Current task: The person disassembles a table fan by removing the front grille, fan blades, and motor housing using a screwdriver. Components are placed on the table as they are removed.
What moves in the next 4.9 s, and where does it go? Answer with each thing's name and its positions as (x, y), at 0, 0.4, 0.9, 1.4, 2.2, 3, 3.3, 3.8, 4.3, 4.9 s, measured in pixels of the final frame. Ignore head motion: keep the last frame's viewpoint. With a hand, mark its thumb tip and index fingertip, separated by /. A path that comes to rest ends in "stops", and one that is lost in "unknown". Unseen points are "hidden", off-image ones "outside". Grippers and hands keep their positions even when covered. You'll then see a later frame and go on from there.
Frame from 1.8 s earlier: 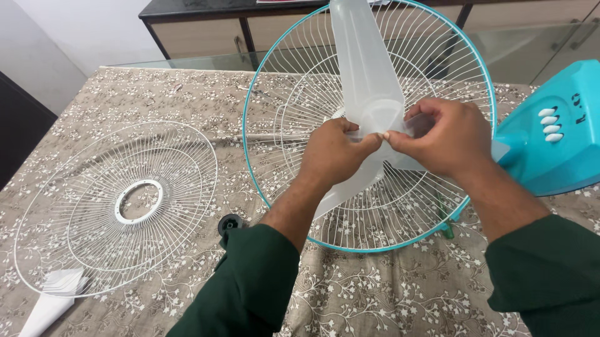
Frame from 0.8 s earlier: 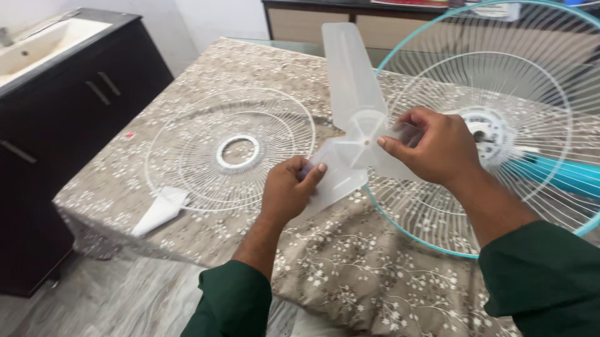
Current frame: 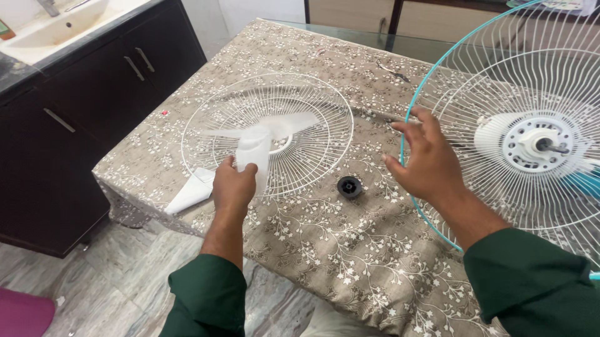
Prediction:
teal-rimmed wire fan grille: (541, 143) (541, 143) (541, 143) (541, 143) (541, 143) (541, 143) (541, 143) (541, 143) (538, 153) (531, 153)
white plastic lock nut: (543, 144) (543, 144) (543, 144) (543, 144) (549, 151) (555, 149) (556, 150) (555, 148) (552, 152) (546, 151)
left hand: (253, 166)/(232, 157) (284, 163)/(259, 148) (397, 164)/(391, 151) (471, 195)/(473, 172) (517, 179)/(524, 142) (506, 196)/(532, 174) (509, 196)/(538, 162) (503, 146)/(507, 131) (419, 162)/(420, 149) (409, 174)/(422, 169)
right hand: (385, 160)/(397, 127) (394, 189)/(402, 145) (468, 218)/(479, 189) (509, 235)/(522, 211) (531, 174)/(560, 140) (556, 165)/(557, 138) (525, 171)/(560, 140) (521, 162)/(554, 140) (542, 167)/(541, 144) (528, 168)/(553, 145)

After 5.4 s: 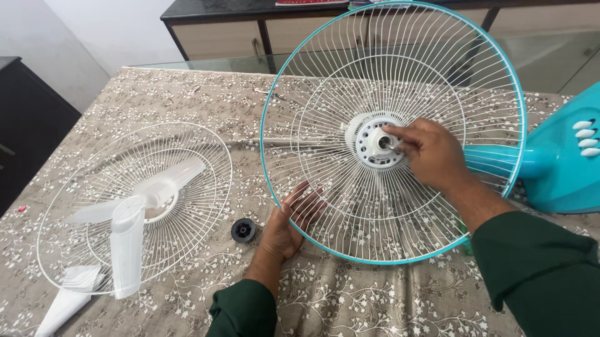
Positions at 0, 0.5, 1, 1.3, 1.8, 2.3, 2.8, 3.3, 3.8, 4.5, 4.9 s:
right hand: (399, 148)/(386, 131) (373, 162)/(387, 132) (377, 163)/(388, 125) (398, 144)/(385, 129) (390, 154)/(382, 128) (391, 157)/(373, 142) (376, 162)/(393, 131) (389, 160)/(380, 137) (391, 153)/(382, 133) (391, 159)/(379, 135) (370, 160)/(391, 131)

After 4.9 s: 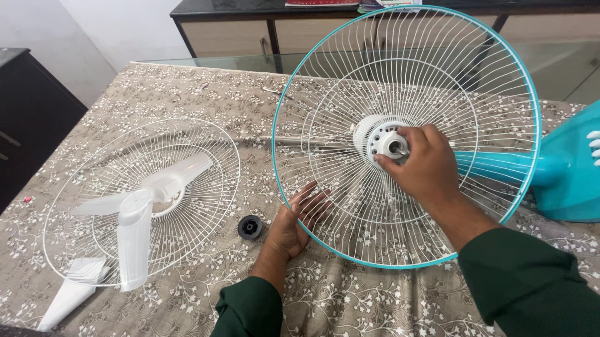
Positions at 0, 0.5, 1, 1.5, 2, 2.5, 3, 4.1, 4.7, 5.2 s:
right hand: (378, 162)/(400, 134) (381, 165)/(399, 131) (386, 168)/(397, 132) (389, 167)/(396, 130) (392, 169)/(395, 132) (403, 163)/(389, 140) (394, 168)/(386, 145) (372, 168)/(398, 138) (394, 172)/(376, 152) (378, 168)/(395, 140)

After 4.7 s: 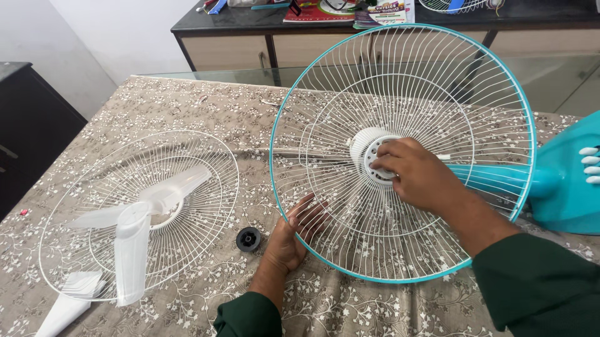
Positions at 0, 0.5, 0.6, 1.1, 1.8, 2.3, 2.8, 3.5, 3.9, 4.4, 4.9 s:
teal-rimmed wire fan grille: (388, 159) (389, 159) (389, 159) (389, 161) (389, 160) (388, 162) (389, 161) (389, 162) (389, 162) (393, 170) (394, 172)
white plastic lock nut: (387, 166) (390, 164) (390, 165) (388, 169) (390, 167) (391, 169) (392, 168) (393, 168) (390, 171) (390, 181) (389, 189)
right hand: (391, 183)/(373, 164) (375, 180)/(391, 152) (378, 180)/(392, 153) (394, 181)/(372, 170) (386, 185)/(385, 154) (393, 187)/(378, 153) (379, 182)/(396, 154) (378, 188)/(398, 151) (393, 185)/(384, 164) (394, 194)/(379, 173) (385, 206)/(378, 182)

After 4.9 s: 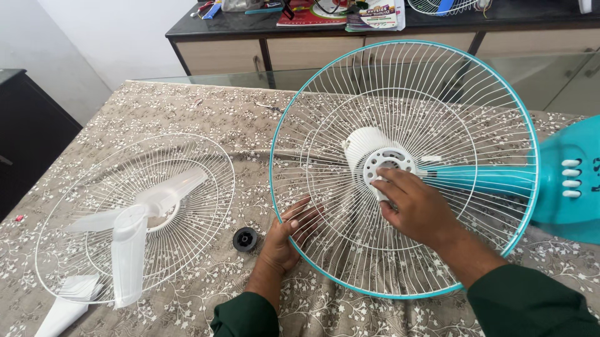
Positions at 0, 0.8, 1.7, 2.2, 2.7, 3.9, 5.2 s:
teal-rimmed wire fan grille: (389, 171) (389, 177) (400, 197) (401, 216) (382, 195) (363, 189) (325, 157)
white plastic lock nut: (383, 188) (500, 199) (597, 259) (545, 258) (505, 258) (412, 289) (403, 201)
left hand: (297, 223)/(310, 198) (290, 223)/(308, 198) (294, 222)/(313, 205) (287, 224)/(310, 217) (270, 228)/(294, 218) (259, 240)/(276, 229) (161, 262)/(171, 264)
right hand: (381, 205)/(373, 182) (511, 201)/(499, 184) (565, 237)/(585, 235) (547, 244)/(571, 243) (526, 249)/(508, 242) (426, 281)/(418, 244) (403, 228)/(397, 206)

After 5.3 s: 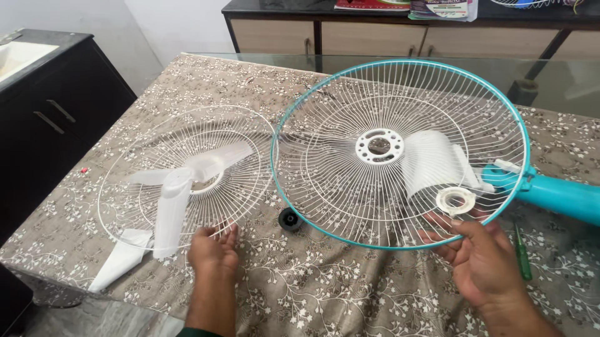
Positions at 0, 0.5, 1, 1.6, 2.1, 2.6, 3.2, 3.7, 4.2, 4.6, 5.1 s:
translucent three-blade fan propeller: (178, 180) (155, 151) (200, 151) (202, 161) (208, 169) (195, 153) stops
white wire fan grille: (202, 174) (194, 143) (237, 148) (230, 159) (231, 168) (220, 157) stops
teal-rimmed wire fan grille: (380, 146) (328, 152) (240, 178) (233, 169) (232, 173) (221, 162) stops
white plastic lock nut: (456, 200) (394, 192) (297, 186) (281, 168) (283, 170) (270, 168) stops
black round blade cap: (291, 220) (291, 220) (291, 220) (291, 220) (288, 217) (291, 224) (275, 214) stops
teal fan stand with white motor: (555, 193) (555, 193) (555, 193) (555, 193) (555, 193) (555, 193) (555, 193) (555, 193) (529, 196) (535, 199) (533, 198)
green-handled screwdriver: (522, 255) (522, 255) (522, 255) (522, 255) (522, 255) (522, 255) (522, 255) (522, 255) (522, 255) (519, 253) (480, 267)
left hand: (208, 229)/(215, 231) (186, 217)/(192, 214) (211, 212)/(218, 212) (208, 208)/(222, 218) (229, 222)/(248, 231) (244, 229)/(253, 226) (318, 236)/(293, 207) (436, 220)/(439, 225) (409, 211)/(422, 221) (414, 221)/(426, 230) (426, 238)/(422, 253)
right hand: (459, 224)/(455, 201) (385, 210)/(392, 196) (299, 194)/(305, 189) (295, 208)/(299, 187) (294, 238)/(298, 207) (304, 253)/(304, 208) (409, 270)/(403, 237) (557, 279)/(582, 261) outside (508, 267)/(532, 270) (484, 286)/(498, 288)

